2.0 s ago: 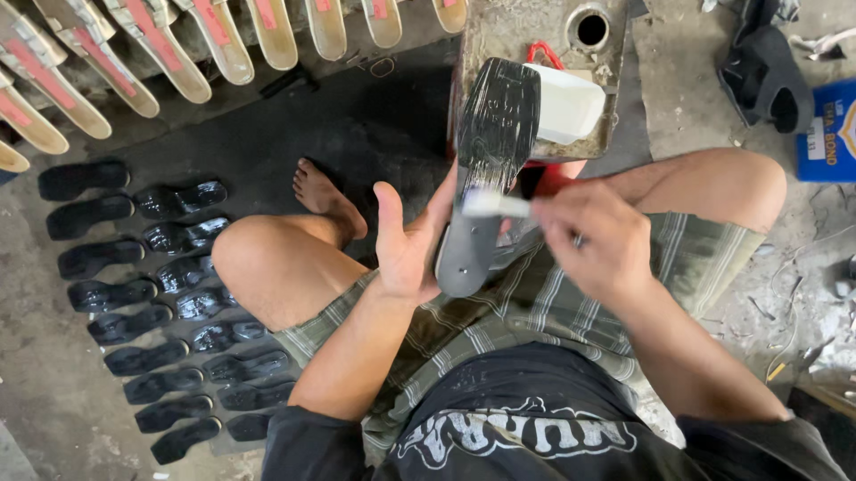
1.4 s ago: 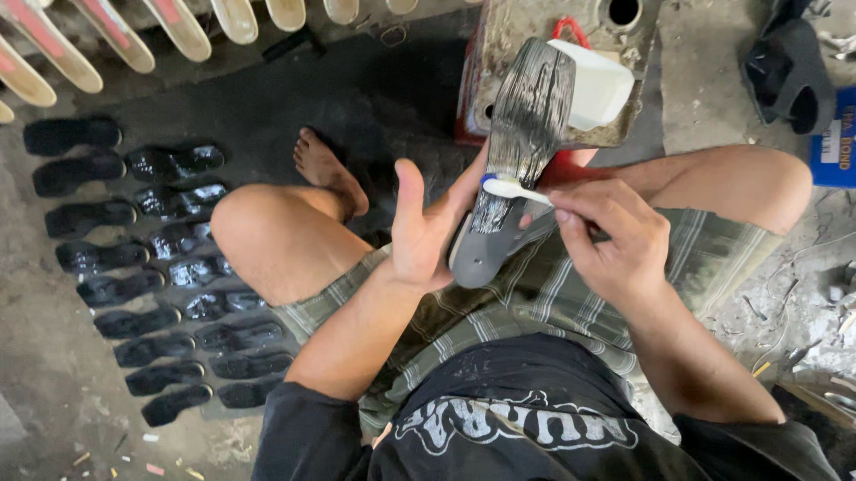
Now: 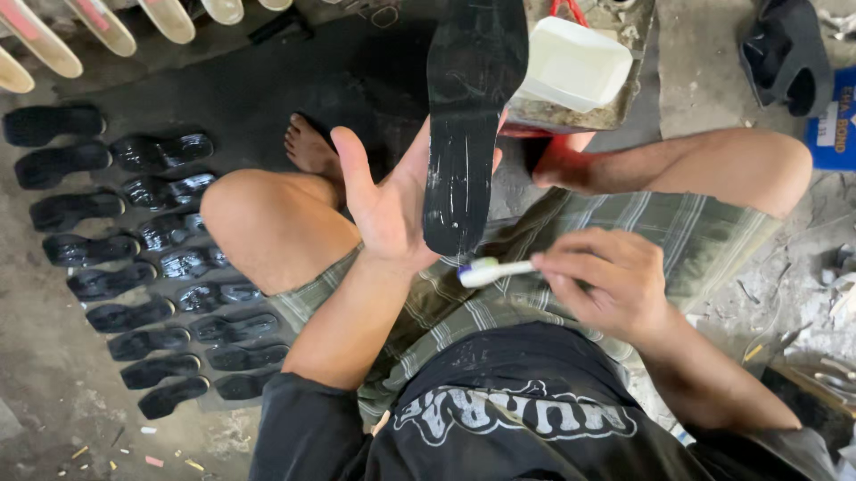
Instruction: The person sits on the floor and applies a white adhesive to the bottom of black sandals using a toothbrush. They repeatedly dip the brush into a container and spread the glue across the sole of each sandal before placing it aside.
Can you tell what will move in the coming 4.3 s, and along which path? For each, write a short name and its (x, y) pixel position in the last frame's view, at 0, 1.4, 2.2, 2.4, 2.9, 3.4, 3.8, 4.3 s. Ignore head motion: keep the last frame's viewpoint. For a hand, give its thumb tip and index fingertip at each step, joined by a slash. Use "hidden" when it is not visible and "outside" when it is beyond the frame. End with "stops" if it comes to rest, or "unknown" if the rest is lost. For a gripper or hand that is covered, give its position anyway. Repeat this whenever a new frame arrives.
white and blue toothbrush: (515, 269) hidden hidden hidden outside (683, 418) (644, 412) (635, 445)
black sandal sole: (468, 120) (196, 109) (143, 128) stops
small black bar-shaped tool: (278, 27) hidden hidden (277, 54) hidden hidden hidden hidden
left hand: (329, 131)/(470, 100) (212, 90)/(209, 106) (286, 31)/(280, 31) (285, 51)/(275, 50) (284, 113)/(314, 115) (402, 225)/(401, 222) (429, 240)/(424, 234) (433, 248)/(427, 236)

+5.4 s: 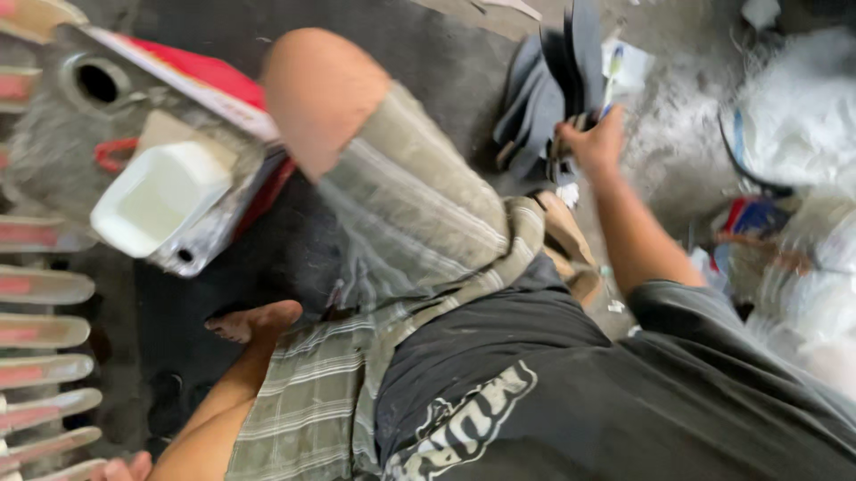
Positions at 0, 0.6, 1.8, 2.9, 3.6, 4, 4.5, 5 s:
white and blue toothbrush: (610, 80) (81, 74) (174, 203) (216, 348) (169, 289) (220, 301) (179, 294) (207, 196)
black sandal sole: (583, 64) (92, 129) (214, 360) (236, 379) (237, 384) (234, 388) (239, 382) (262, 353)
left hand: (204, 337)/(174, 324) (185, 339)/(154, 330) (153, 380)/(170, 321) (144, 437)/(192, 323) (140, 453)/(191, 328) (136, 460)/(185, 336) (136, 463)/(185, 333) (207, 399)/(229, 332)
right hand: (558, 123)/(595, 112) (195, 116)/(129, 42) (191, 194)/(181, 187) (227, 326)/(207, 327) (211, 287)/(187, 286) (247, 294)/(224, 293) (209, 271)/(185, 279) (219, 204)/(214, 199)

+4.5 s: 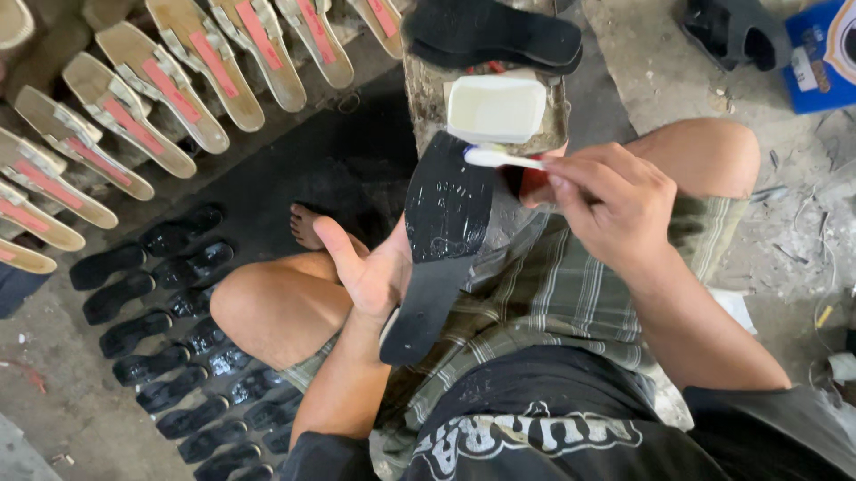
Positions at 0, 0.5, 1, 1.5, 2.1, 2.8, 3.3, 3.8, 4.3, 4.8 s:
white and blue toothbrush: (519, 162) (549, 126) (543, 143) (471, 256) (484, 236) (473, 301) (485, 212) (455, 238) (656, 217) hidden
black sandal sole: (437, 249) (442, 246) (409, 241) (422, 229) (419, 232) (397, 218) (405, 219) (400, 211) (335, 225) (222, 246)
left hand: (311, 222)/(443, 182) (366, 232)/(440, 210) (320, 267)/(410, 216) (322, 270)/(427, 212) (328, 281)/(430, 212) (310, 268)/(402, 200) (305, 272)/(410, 198) (300, 266)/(397, 189) (255, 280)/(320, 197) (195, 263)/(213, 236)
right hand: (555, 171)/(552, 160) (550, 138)/(548, 131) (561, 146)/(557, 137) (494, 245)/(490, 239) (507, 238)/(503, 230) (504, 286)/(488, 283) (513, 222)/(503, 212) (488, 242)/(477, 236) (634, 241)/(614, 222) (716, 102)/(710, 114)

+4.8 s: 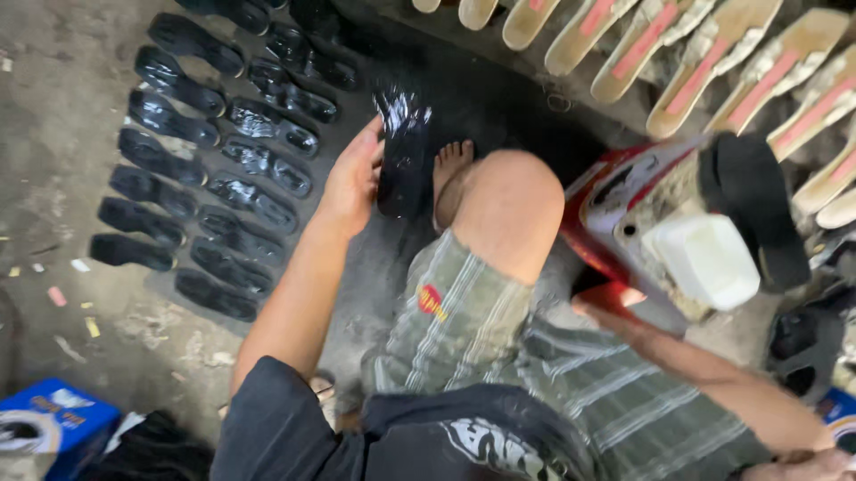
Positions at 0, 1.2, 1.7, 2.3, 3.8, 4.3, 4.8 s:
white and blue toothbrush: hidden (820, 190) (814, 170) (732, 285) (685, 301) (680, 308) (690, 324)
black sandal sole: (404, 144) (414, 55) stops
black sandal sole: (762, 207) (742, 158) (754, 155) (594, 261) (586, 349) (579, 342) (569, 335)
left hand: (371, 134)/(389, 117) (323, 170)/(314, 156) (453, 202)/(441, 167) (570, 194)/(630, 195) (517, 252)/(614, 297) (511, 247)/(604, 287) (494, 241)/(595, 291)
right hand: (815, 435)/(798, 435) (749, 229)/(794, 216) (757, 225)/(810, 208) (698, 309)/(713, 310) (687, 330)/(702, 311) (682, 339)/(691, 322) (695, 358)/(705, 338)

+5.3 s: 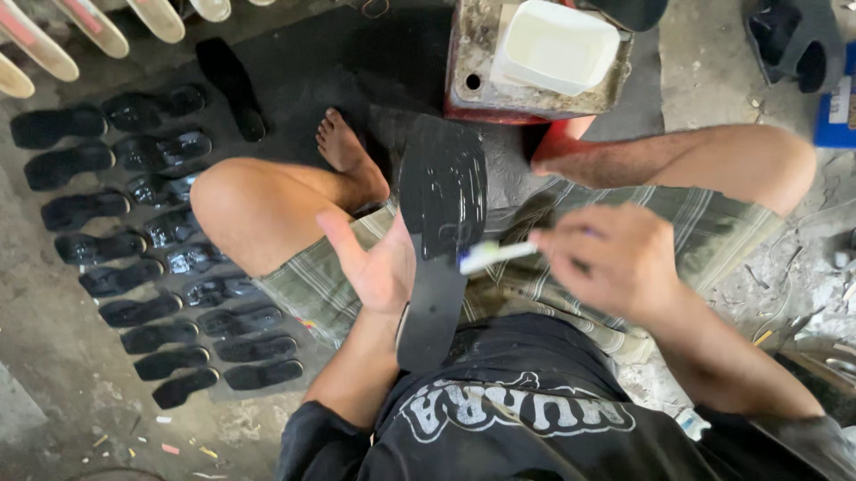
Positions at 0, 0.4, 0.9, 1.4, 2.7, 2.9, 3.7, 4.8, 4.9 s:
white and blue toothbrush: (515, 250) (600, 55) (593, 134) (511, 237) (486, 250) (517, 261) (631, 175) (677, 99) (698, 84)
black sandal sole: (439, 240) (477, 250) (446, 184) (476, 186) (450, 153) (439, 152) (213, 178) (256, 54) (260, 54)
left hand: (325, 218)/(441, 175) (402, 219)/(482, 214) (338, 194)/(450, 155) (357, 202)/(478, 167) (343, 190)/(449, 142) (331, 185)/(438, 141) (136, 253)/(198, 163) (280, 73)/(263, 79) (275, 78)/(258, 79)
right hand: (550, 235)/(542, 232) (624, 79)/(618, 64) (619, 149)/(608, 129) (544, 218)/(534, 205) (526, 237)/(514, 233) (542, 248)/(526, 242) (622, 227)/(586, 215) (645, 143)/(646, 147) (655, 115)/(666, 117)

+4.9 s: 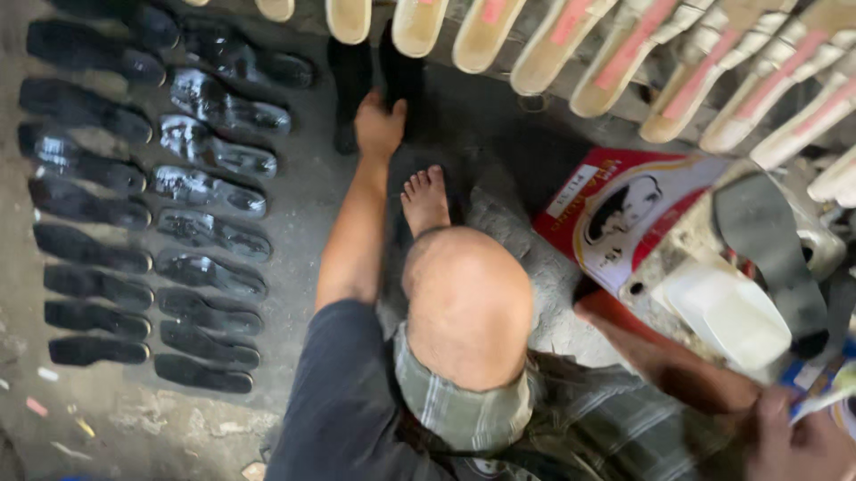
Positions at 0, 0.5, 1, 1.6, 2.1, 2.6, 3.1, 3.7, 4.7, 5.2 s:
white and blue toothbrush: (819, 398) (797, 237) (772, 453) (754, 338) outside outside outside outside (778, 393) outside
black sandal sole: (403, 73) (400, 102) stops
black sandal sole: (773, 261) (773, 240) outside outside outside outside outside outside (629, 477) outside
left hand: (401, 101)/(380, 88) (294, 285)/(278, 257) outside/(591, 363) (544, 405)/(588, 399) (561, 469)/(656, 421) (557, 452)/(651, 436) (526, 458)/(630, 433) (511, 456)/(621, 442) (507, 387)/(609, 390) (552, 444)/(659, 423)
right hand: (768, 397)/(767, 395) (740, 282)/(797, 267) outside/(724, 456) (774, 367)/(770, 345) outside/(729, 479) outside outside outside (806, 425)/(798, 403) outside

